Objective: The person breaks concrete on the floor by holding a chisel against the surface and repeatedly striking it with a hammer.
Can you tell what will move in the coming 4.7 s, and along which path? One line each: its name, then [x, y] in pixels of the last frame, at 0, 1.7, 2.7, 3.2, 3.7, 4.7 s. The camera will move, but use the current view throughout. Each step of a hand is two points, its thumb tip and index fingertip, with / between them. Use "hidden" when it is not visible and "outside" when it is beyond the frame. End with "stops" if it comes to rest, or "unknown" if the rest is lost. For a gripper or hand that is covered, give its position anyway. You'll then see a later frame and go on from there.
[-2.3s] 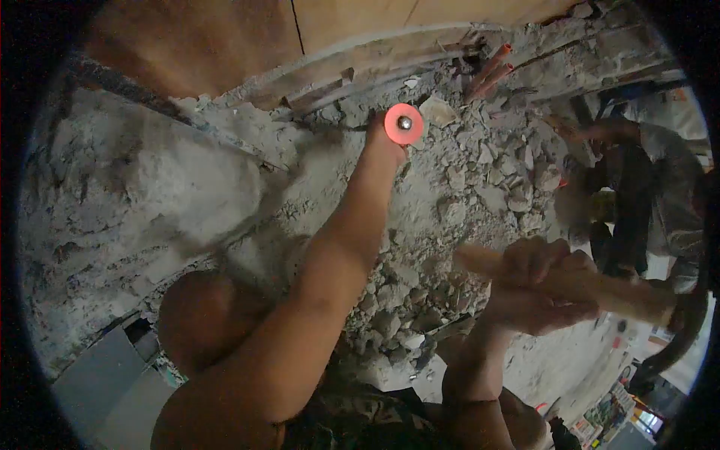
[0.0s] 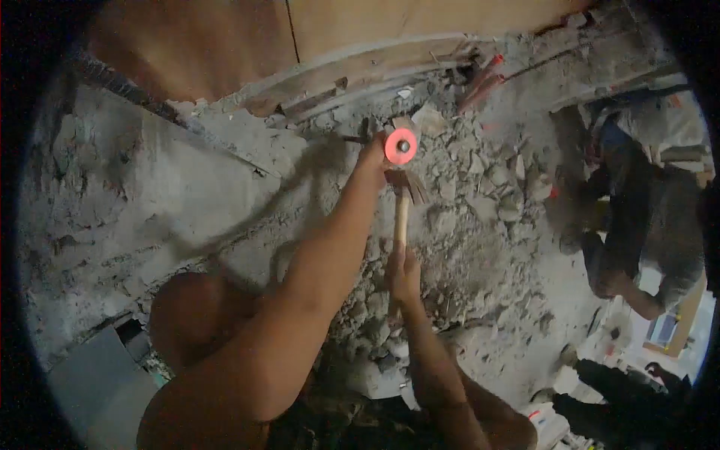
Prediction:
chisel with orange hand guard: [395, 145] [420, 204] [422, 177] [348, 120] [328, 105] [342, 107]
claw hammer with wooden handle: [402, 225] [457, 240] [449, 274] [443, 258] [398, 112] [555, 146]
left hand: [384, 127]/[391, 135] [356, 178]/[353, 180] [435, 179]/[434, 164] [366, 113]/[358, 101] [328, 92]/[328, 82] [353, 103]/[347, 90]
right hand: [398, 244]/[393, 258] [452, 254]/[444, 269] [446, 278]/[429, 288] [440, 263]/[425, 277] [385, 172]/[384, 179] [477, 195]/[436, 178]

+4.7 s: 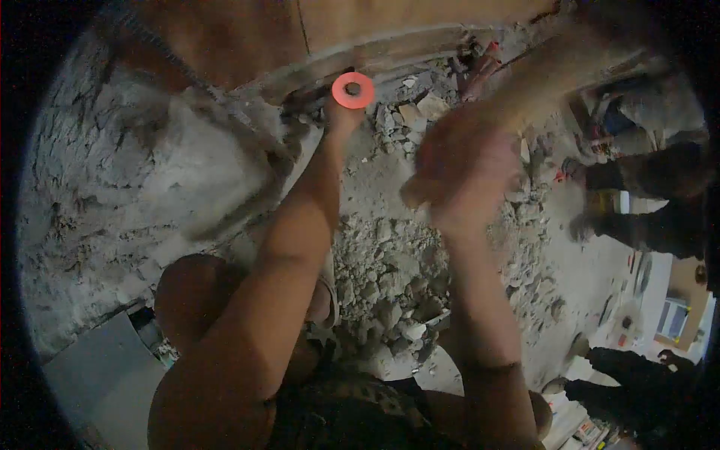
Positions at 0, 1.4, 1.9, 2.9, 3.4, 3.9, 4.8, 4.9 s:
chisel with orange hand guard: [351, 93] [340, 97] [345, 100] [346, 101] [343, 108] [366, 111] [502, 231] [445, 223]
claw hammer with wooden handle: [529, 90] [444, 77] [421, 91] [397, 122] [370, 146] [562, 209] [537, 232] [542, 233]
left hand: [361, 90]/[355, 78] [358, 94]/[351, 79] [357, 91]/[355, 78] [350, 91]/[354, 80] [343, 88]/[349, 82] [377, 105]/[366, 93] [500, 242]/[480, 240] [459, 218]/[438, 218]
right hand: [465, 130]/[434, 129] [449, 119]/[425, 139] [431, 127]/[425, 149] [410, 153]/[412, 160] [382, 162]/[392, 186] [561, 241]/[520, 246] [539, 238]/[509, 243] [544, 239]/[513, 245]

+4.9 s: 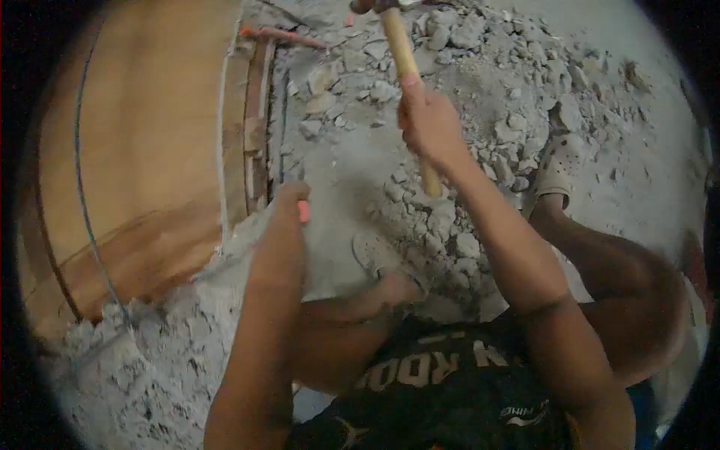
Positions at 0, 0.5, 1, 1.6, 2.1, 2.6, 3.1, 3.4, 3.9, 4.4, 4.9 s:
chisel with orange hand guard: [302, 207] [295, 176] [369, 230] [338, 246] [317, 270] [281, 256] [263, 252] [232, 188] [207, 332] [222, 385] [192, 255]
claw hammer with wooden handle: [406, 70] [406, 90] [394, 108] [447, 177] [446, 175] [441, 181] [403, 184] [391, 155] [383, 163] [437, 193] [434, 167]
left hand: [324, 178]/[318, 194] [295, 156]/[294, 162] [381, 224]/[381, 229] [340, 228]/[344, 225] [300, 267]/[316, 244] [277, 257]/[284, 220] [228, 249]/[259, 225] [226, 177]/[243, 161] [221, 322]/[198, 295] [224, 390]/[203, 373] [199, 246]/[184, 233]
right hand: [410, 74]/[405, 118] [407, 94]/[407, 135] [395, 138]/[413, 133] [449, 197]/[456, 196] [446, 187]/[452, 186] [435, 196]/[441, 192] [393, 197]/[400, 188] [376, 157]/[396, 161] [378, 179]/[380, 169] [416, 203]/[414, 192] [436, 184]/[442, 183]

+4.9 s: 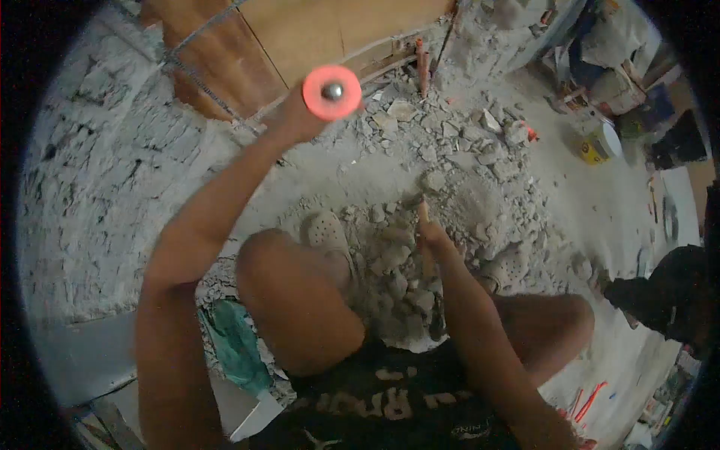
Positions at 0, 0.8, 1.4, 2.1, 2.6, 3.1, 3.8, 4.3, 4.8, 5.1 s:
chisel with orange hand guard: [330, 96] [361, 156] [355, 143] [357, 147] [354, 148] [356, 149] [356, 152] [362, 156] [374, 181] [369, 174]
claw hammer with wooden handle: [424, 219] [415, 170] [429, 163] [465, 152] [412, 179] [397, 198] [391, 210] [413, 211] [417, 205] [430, 209]
left hand: [349, 100]/[348, 82] [369, 163]/[369, 144] [363, 145]/[363, 135] [367, 149]/[364, 138] [363, 149]/[360, 138] [365, 155]/[367, 143] [364, 154]/[364, 145] [368, 158]/[366, 151] [379, 191]/[383, 173] [375, 184]/[379, 169]
right hand: [416, 230]/[419, 233] [404, 189]/[414, 187] [379, 189]/[385, 191] [416, 159]/[423, 151] [391, 195]/[395, 195] [380, 218]/[387, 222] [386, 236]/[389, 230] [399, 233]/[404, 237] [402, 223]/[406, 229] [416, 227]/[419, 233]

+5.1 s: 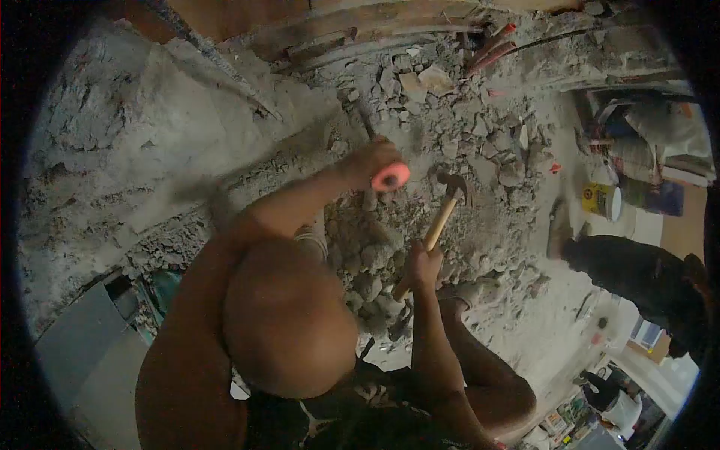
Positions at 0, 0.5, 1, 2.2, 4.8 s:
chisel with orange hand guard: [385, 166] [387, 202] [381, 171] [367, 93] [351, 82]
claw hammer with wooden handle: [438, 225] [429, 220] [414, 222] [454, 212] [611, 189]
left hand: [388, 181]/[401, 167] [388, 216]/[393, 202] [388, 178]/[389, 162] [379, 102]/[375, 85] [367, 86]/[359, 64]
right hand: [416, 241]/[417, 248] [407, 239]/[406, 246] [397, 239]/[397, 246] [421, 227]/[422, 235] [551, 187]/[548, 171]

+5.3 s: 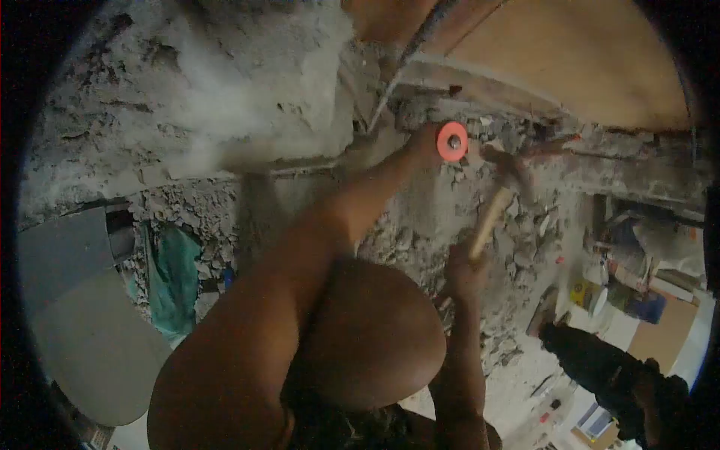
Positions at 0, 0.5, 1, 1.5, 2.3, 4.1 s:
chisel with orange hand guard: [447, 141] [443, 140] [445, 140] [430, 154] [440, 214] [452, 190]
claw hammer with wooden handle: [487, 220] [464, 211] [624, 357] [458, 268] [453, 272] [587, 417]
left hand: [458, 161]/[463, 142] [457, 147]/[459, 129] [454, 142]/[455, 128] [440, 167]/[444, 157] [443, 229]/[456, 215] [456, 203]/[464, 185]
right hand: [457, 250]/[458, 252] [456, 241]/[456, 246] [610, 311]/[612, 292] [430, 288]/[431, 291] [430, 287]/[430, 294] [573, 388]/[576, 378]

